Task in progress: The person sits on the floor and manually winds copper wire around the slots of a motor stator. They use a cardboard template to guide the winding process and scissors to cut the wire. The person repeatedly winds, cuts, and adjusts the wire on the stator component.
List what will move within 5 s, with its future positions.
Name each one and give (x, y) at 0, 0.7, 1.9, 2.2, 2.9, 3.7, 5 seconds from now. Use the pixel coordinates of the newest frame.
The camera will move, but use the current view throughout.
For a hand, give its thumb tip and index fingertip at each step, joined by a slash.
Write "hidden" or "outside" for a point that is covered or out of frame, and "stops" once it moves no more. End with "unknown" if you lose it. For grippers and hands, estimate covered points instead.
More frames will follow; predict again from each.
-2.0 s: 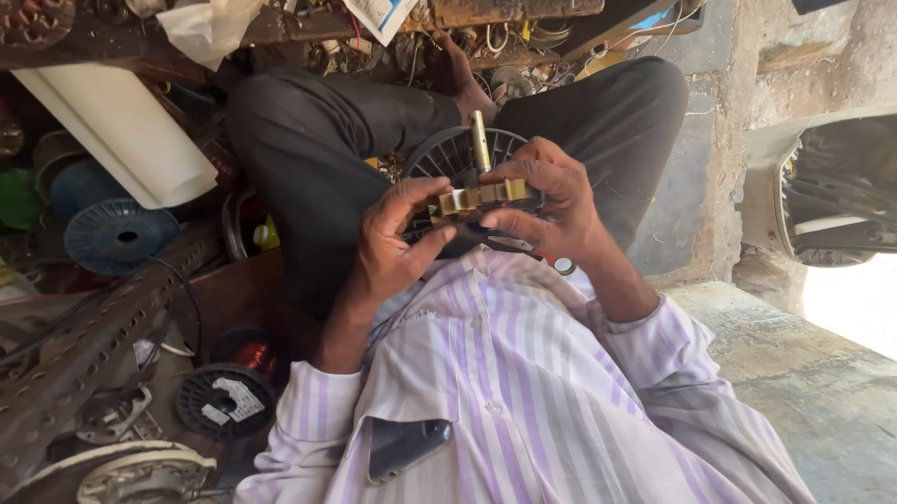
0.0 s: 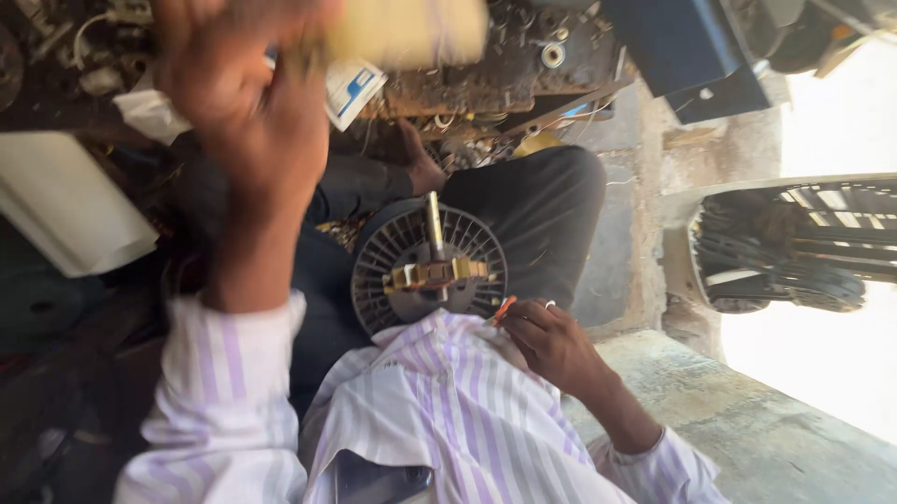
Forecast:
orange-handled scissors: (503, 309) (553, 340) (499, 304) (502, 306) (490, 304) (506, 292) (403, 367)
yellow-brown printed card sheet: hidden (409, 284) (446, 325) (444, 318) (432, 314) (450, 298) (406, 291)
right hand: (507, 339)/(502, 324) (544, 349)/(535, 301) (494, 334)/(474, 298) (467, 334)/(465, 307) (459, 328)/(456, 302) (474, 312)/(473, 296) (415, 421)/(379, 343)

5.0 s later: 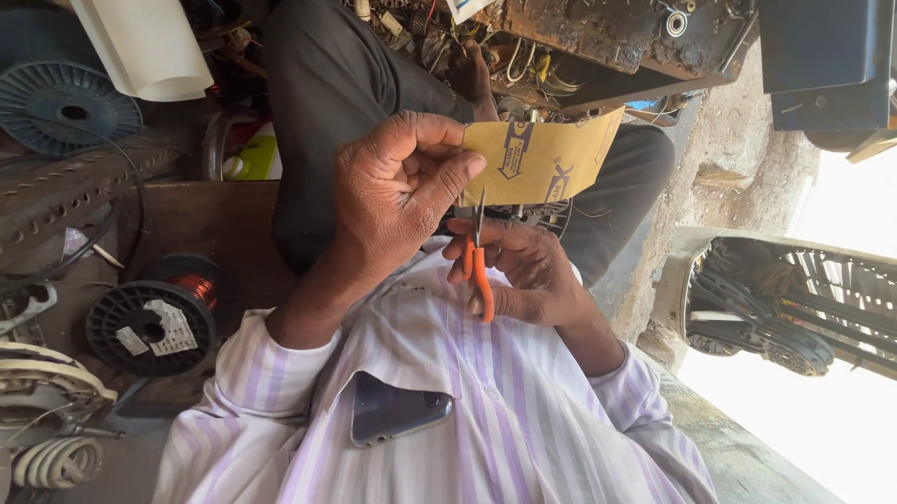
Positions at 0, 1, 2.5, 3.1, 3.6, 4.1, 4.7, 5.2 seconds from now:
orange-handled scissors: (476, 256) (480, 256) (492, 258) (463, 282) (449, 272) (434, 261) (469, 238) (471, 233)
yellow-brown printed card sheet: (540, 161) (542, 154) (559, 202) (561, 225) (484, 159) (424, 108) (496, 140) (500, 132)
left hand: (475, 157)/(463, 139) (476, 154)/(466, 139) (496, 184)/(497, 173) (497, 207)/(500, 187) unknown
right hand: (479, 308)/(459, 227) (479, 294)/(459, 228) (487, 285)/(481, 241) (462, 298)/(462, 232) (415, 276)/(410, 247) (441, 287)/(429, 233) (472, 284)/(455, 215) (474, 282)/(455, 210)

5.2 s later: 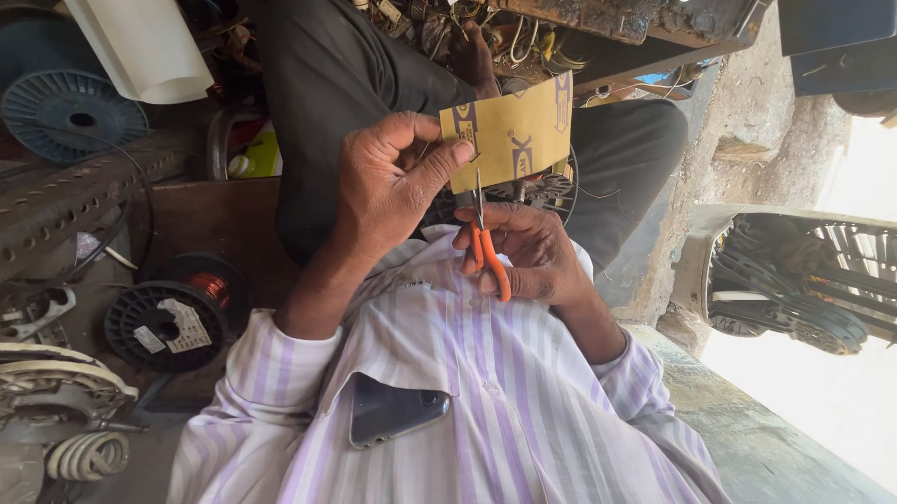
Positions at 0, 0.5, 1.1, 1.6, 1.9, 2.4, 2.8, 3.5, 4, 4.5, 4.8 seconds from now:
orange-handled scissors: (482, 238) (483, 240) (480, 237) (480, 238) (484, 242) (492, 252) (495, 250) (485, 256) (523, 213) stops
yellow-brown printed card sheet: (507, 134) (512, 142) (530, 148) (533, 158) (559, 187) (566, 196) (557, 198) (547, 209) outside outside outside
narrow yellow-brown card strip: hidden hidden hidden hidden hidden hidden (486, 221) (468, 237) hidden hidden hidden
left hand: (467, 145)/(459, 145) (470, 146)/(459, 145) (474, 159)/(471, 151) (478, 158)/(474, 140) (485, 163)/(482, 146) (491, 179)/(492, 163) (494, 182)/(495, 166) (491, 200)/(477, 195) outside outside outside
right hand: (487, 288)/(465, 214) (483, 285)/(463, 215) (479, 280)/(462, 212) (475, 273)/(464, 224) (486, 288)/(476, 233) (489, 291)/(480, 247) (487, 287)/(483, 231) (484, 285)/(477, 226) (547, 245)/(545, 230) (542, 232)/(540, 225) (546, 237)/(546, 233)

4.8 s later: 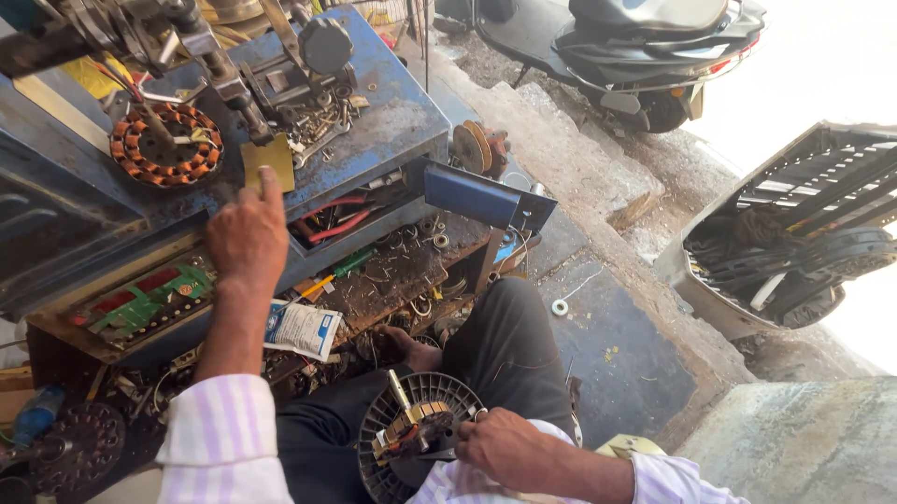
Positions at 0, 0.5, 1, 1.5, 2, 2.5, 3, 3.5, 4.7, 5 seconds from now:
narrow yellow-brown card strip: hidden hidden (430, 471) (425, 463) (426, 438) (427, 433) (427, 436) (424, 430) outside (424, 465)
left hand: (263, 201)/(259, 175) (436, 465)/(440, 451) (427, 482)/(420, 467) (403, 478)/(394, 471) (426, 451)/(414, 446) (431, 447)/(418, 439) (423, 459)/(420, 443) (419, 449)/(411, 428) (364, 490)/(375, 470) (409, 474)/(408, 452)
right hand: (477, 464)/(476, 460) (439, 469)/(424, 485) (452, 460)/(451, 449) (455, 463)/(453, 450) (447, 443)/(444, 429) (445, 441)/(442, 428) (444, 433)/(441, 420) (437, 445)/(436, 422) (418, 468)/(416, 434) (446, 477)/(440, 470)

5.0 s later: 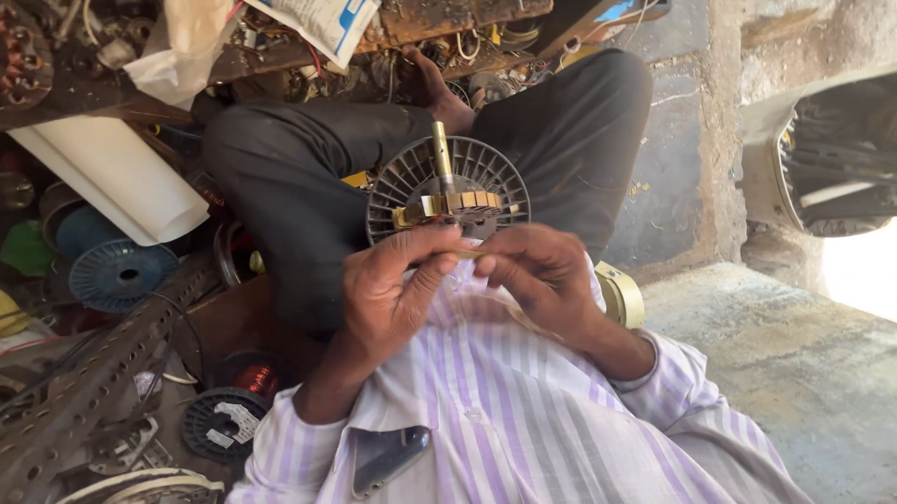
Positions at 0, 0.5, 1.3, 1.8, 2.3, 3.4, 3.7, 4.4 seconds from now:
metal motor stator with shaft: (450, 204) (450, 204) (450, 204) (450, 203) (467, 197) (498, 199) stops
narrow yellow-brown card strip: (467, 251) (478, 246) (493, 223) (490, 206) (476, 190) hidden hidden hidden
left hand: (452, 259)/(458, 235) (455, 254)/(452, 241) (476, 236)/(484, 211) (475, 221)/(487, 198) (463, 204)/(478, 179) (485, 206)/(479, 204) (488, 212)/(485, 202) (483, 203)/(484, 198)
right hand: (484, 270)/(477, 258) (509, 245)/(508, 231) (499, 240)/(502, 213) (492, 225)/(504, 196) (464, 224)/(466, 194) (477, 220)/(472, 195) stops

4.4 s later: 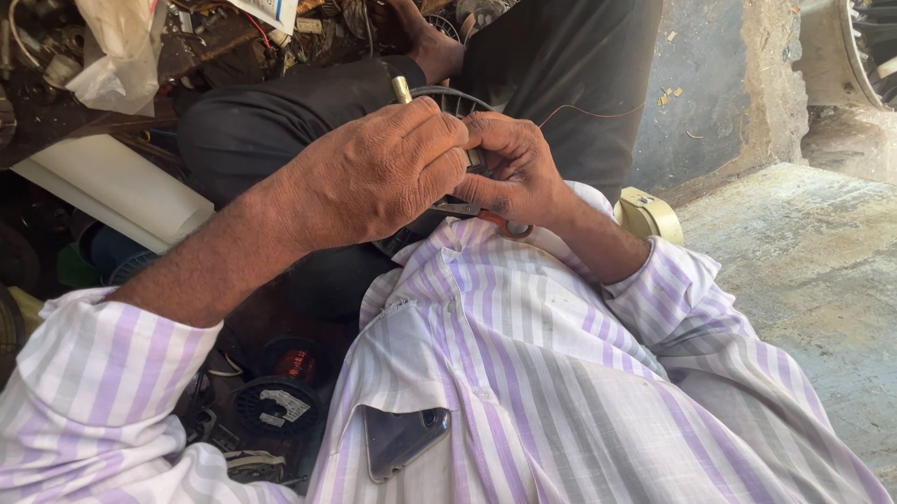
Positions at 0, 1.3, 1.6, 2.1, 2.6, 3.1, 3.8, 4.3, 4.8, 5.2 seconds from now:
metal motor stator with shaft: (468, 158) hidden (470, 161) (454, 162) (436, 163) (418, 177) (416, 174) (415, 190) (406, 180) (428, 175)
left hand: (449, 170)/(447, 165) (447, 180)/(426, 176) (442, 175)/(423, 177) (452, 171)/(433, 172) (448, 180)/(442, 176) (448, 188)/(409, 125) (443, 194)/(433, 175) (415, 219)/(378, 171) (393, 208)/(359, 164) (401, 165)/(403, 141)
right hand: (452, 191)/(442, 156) (459, 197)/(445, 155) (451, 195)/(442, 159) (455, 195)/(445, 158) (447, 193)/(440, 157) (454, 189)/(454, 161) (453, 186)/(451, 165) (466, 175)/(467, 151) (454, 203)/(447, 147) (432, 204)/(427, 166)

